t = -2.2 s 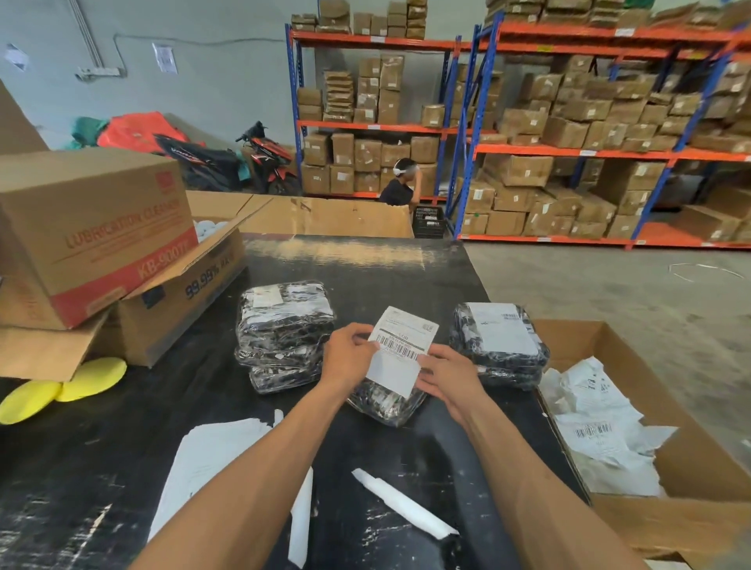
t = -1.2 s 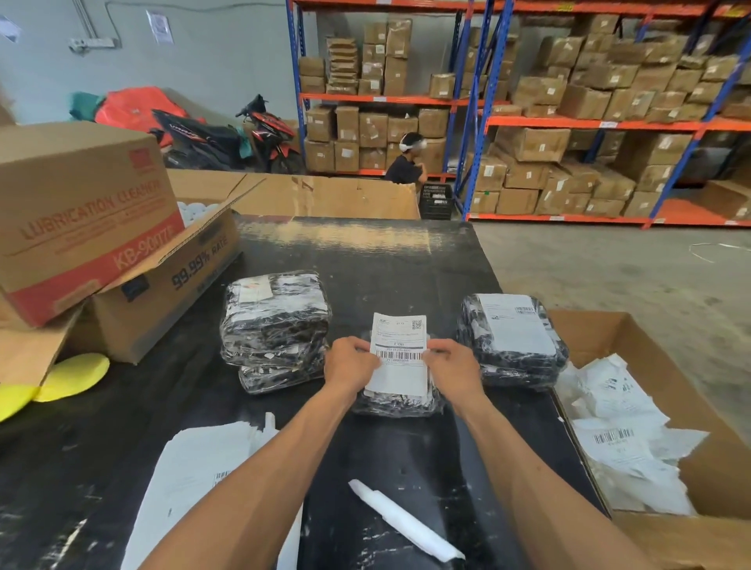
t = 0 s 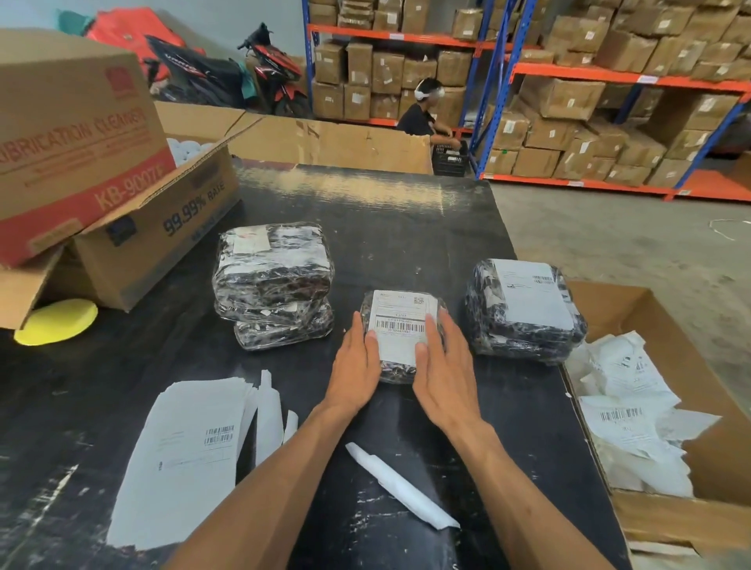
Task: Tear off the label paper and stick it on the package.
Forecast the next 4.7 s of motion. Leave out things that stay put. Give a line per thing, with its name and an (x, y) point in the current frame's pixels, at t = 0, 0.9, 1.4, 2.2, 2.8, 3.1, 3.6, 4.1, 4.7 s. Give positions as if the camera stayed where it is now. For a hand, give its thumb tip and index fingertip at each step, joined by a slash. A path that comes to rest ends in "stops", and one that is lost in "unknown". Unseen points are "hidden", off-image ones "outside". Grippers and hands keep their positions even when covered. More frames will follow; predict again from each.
white shipping label: (400, 328) (398, 325) (403, 328) (399, 327) (402, 326) (399, 333) (487, 235) (548, 261) (544, 259)
black plastic-wrapped package: (400, 336) (402, 336) (403, 338) (400, 341) (402, 337) (400, 344) (484, 249) (543, 274) (537, 277)
left hand: (371, 333)/(355, 313) (369, 332)/(357, 312) (369, 334)/(360, 316) (387, 285)/(362, 310) (386, 310)/(367, 305) (391, 327)/(370, 297) (477, 229)/(445, 207) (536, 259)/(513, 235) (489, 273)/(454, 260)
right hand: (424, 341)/(432, 314) (429, 287)/(432, 290) (437, 328)/(452, 312) (414, 287)/(461, 305) (420, 322)/(444, 308) (406, 331)/(428, 305) (492, 234)/(522, 212) (558, 264)/(572, 249) (532, 255)/(547, 245)

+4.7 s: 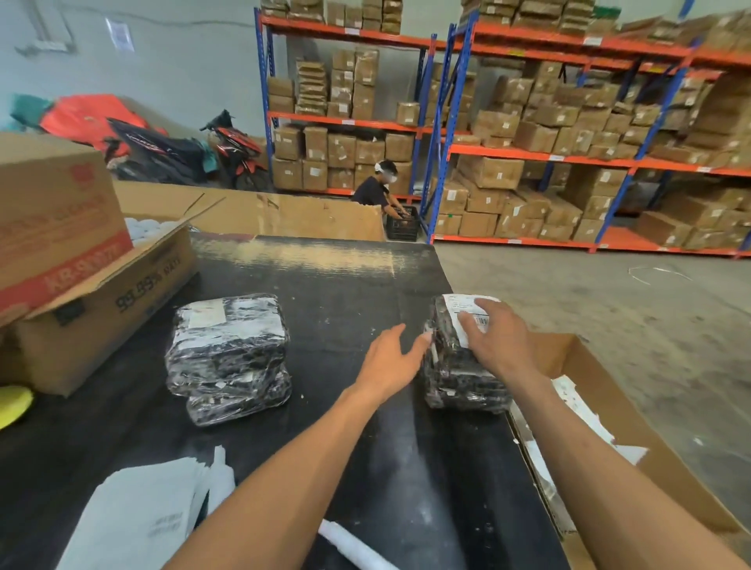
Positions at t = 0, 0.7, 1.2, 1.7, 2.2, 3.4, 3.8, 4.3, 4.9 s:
white shipping label: (135, 519) (135, 519) (159, 550) (171, 463) (143, 439) (179, 486) (182, 497) (170, 455) (142, 415)
white label backing paper: hidden hidden hidden hidden hidden hidden hidden (252, 422) (229, 429)
left hand: (428, 332)/(399, 320) (156, 449)/(147, 441) (116, 531)/(113, 500) (125, 479)/(96, 439) (95, 440)/(66, 419) (139, 448)/(160, 441) (141, 454)/(164, 453) (119, 430)/(136, 449) (30, 393)/(56, 403)
right hand: (463, 313)/(476, 303) (199, 452)/(220, 439) (189, 507)/(203, 531) (193, 428)/(198, 441) (179, 461)/(173, 465) (174, 443)/(162, 448) (175, 451)/(164, 456) (187, 457)/(177, 468) (263, 466)/(257, 478)

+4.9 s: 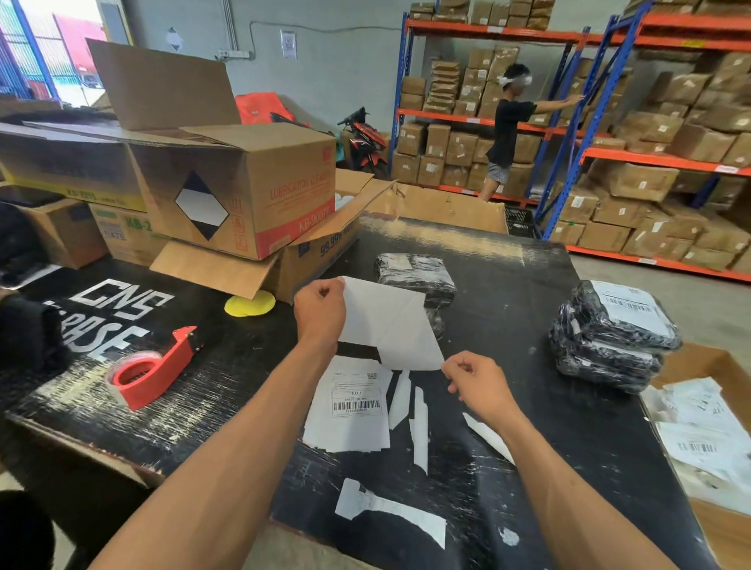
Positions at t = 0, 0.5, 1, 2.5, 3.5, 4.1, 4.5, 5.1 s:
white shipping label: (375, 313) (348, 293) (447, 299) (396, 243) (413, 265) (414, 267) (411, 275) (405, 274)
white label backing paper: (412, 342) (464, 419) (464, 404) stops
left hand: (338, 279)/(348, 288) (304, 269)/(313, 270) (448, 306)/(450, 312) (392, 243)/(390, 242) (401, 251)/(400, 268) (389, 258)/(388, 257) (391, 265)/(372, 254) (389, 271)/(370, 258)
right hand: (448, 364)/(443, 372) (481, 403)/(481, 417) (461, 297)/(449, 327) (432, 264)/(437, 270) (437, 261)/(433, 270) (425, 264)/(426, 268) (441, 263)/(437, 280) (412, 269)/(410, 256)

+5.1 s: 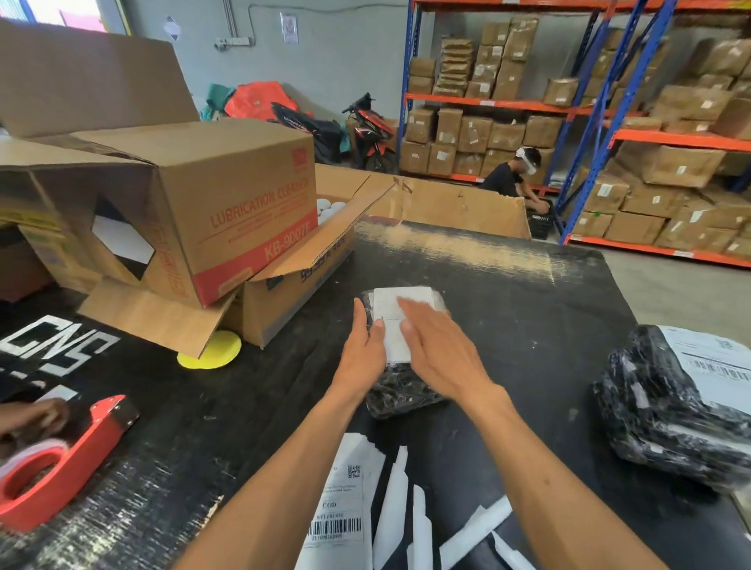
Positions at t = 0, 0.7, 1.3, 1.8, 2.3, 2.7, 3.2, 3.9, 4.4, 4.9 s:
white shipping label: (401, 323) (407, 324) (408, 327) (408, 327) (408, 324) (409, 326) (447, 275) (562, 398) (564, 405) (566, 408)
black plastic-wrapped package: (404, 335) (408, 335) (410, 337) (409, 337) (407, 336) (410, 336) (446, 286) (560, 408) (563, 415) (565, 419)
left hand: (379, 320)/(355, 298) (390, 282)/(358, 279) (371, 277)/(364, 291) (384, 292)/(375, 304) (390, 320)/(355, 297) (413, 350)/(388, 313) (434, 331)/(417, 267) (531, 443)/(531, 386) (545, 442)/(513, 391) (451, 424)/(441, 413)
right hand: (409, 320)/(407, 297) (423, 296)/(431, 295) (438, 283)/(442, 293) (440, 293)/(442, 289) (449, 309)/(442, 314) (428, 346)/(448, 325) (479, 292)/(505, 270) (599, 458)/(610, 434) (603, 459)/(614, 442) (522, 445)/(529, 428)

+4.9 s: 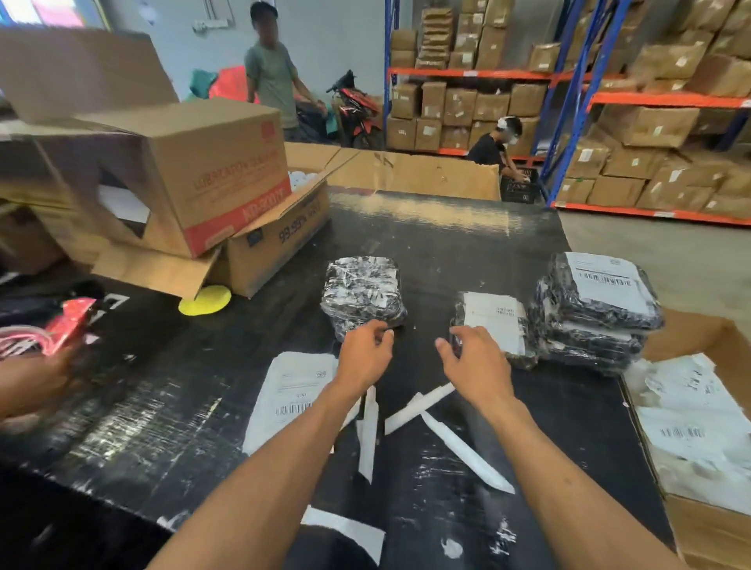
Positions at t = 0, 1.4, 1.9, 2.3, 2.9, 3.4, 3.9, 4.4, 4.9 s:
white shipping label: (290, 402) (317, 345) (313, 323) (338, 351) (343, 362) (343, 341) (338, 321) (319, 305) (293, 280)
white label backing paper: hidden hidden hidden hidden hidden (407, 325) (399, 320) (393, 345) (413, 399)
left hand: (390, 332)/(385, 328) (309, 349)/(294, 314) (304, 325)/(294, 300) (341, 326)/(348, 320) (341, 323)/(350, 330) (333, 307)/(339, 321) (307, 278)/(316, 286) (271, 260)/(282, 259) (259, 255)/(270, 255)
right hand: (440, 339)/(451, 332) (346, 331)/(348, 340) (359, 345)/(355, 345) (360, 326)/(355, 324) (358, 332)/(348, 335) (370, 338)/(362, 346) (391, 352)/(388, 365) (424, 378)/(427, 402) (416, 411)/(426, 427)

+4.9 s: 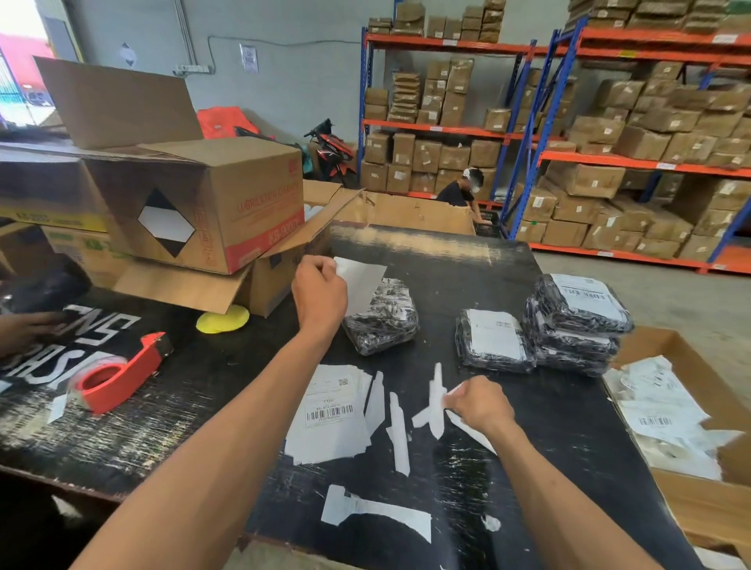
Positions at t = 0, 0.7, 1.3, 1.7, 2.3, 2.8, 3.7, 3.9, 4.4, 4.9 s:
white shipping label: (358, 284) (421, 305) (388, 279) (381, 286) (380, 293) (384, 300) (380, 305) stops
white label backing paper: (437, 400) (410, 402) stops
left hand: (323, 265)/(333, 265) (432, 326)/(429, 318) (364, 282)/(363, 270) (361, 286)/(360, 272) (361, 294)/(348, 283) (368, 309)/(349, 299) (365, 310)/(349, 300) (362, 294)/(345, 298) (360, 284)/(347, 301) (380, 286)/(341, 298)
right hand: (447, 405)/(459, 417) (446, 311)/(437, 312) (409, 285)/(409, 285) (397, 290)/(400, 288) (398, 294)/(407, 289) (391, 305)/(417, 301) (392, 288)/(390, 279) (396, 289)/(404, 281) (390, 280)/(410, 290) (391, 283)/(411, 296)

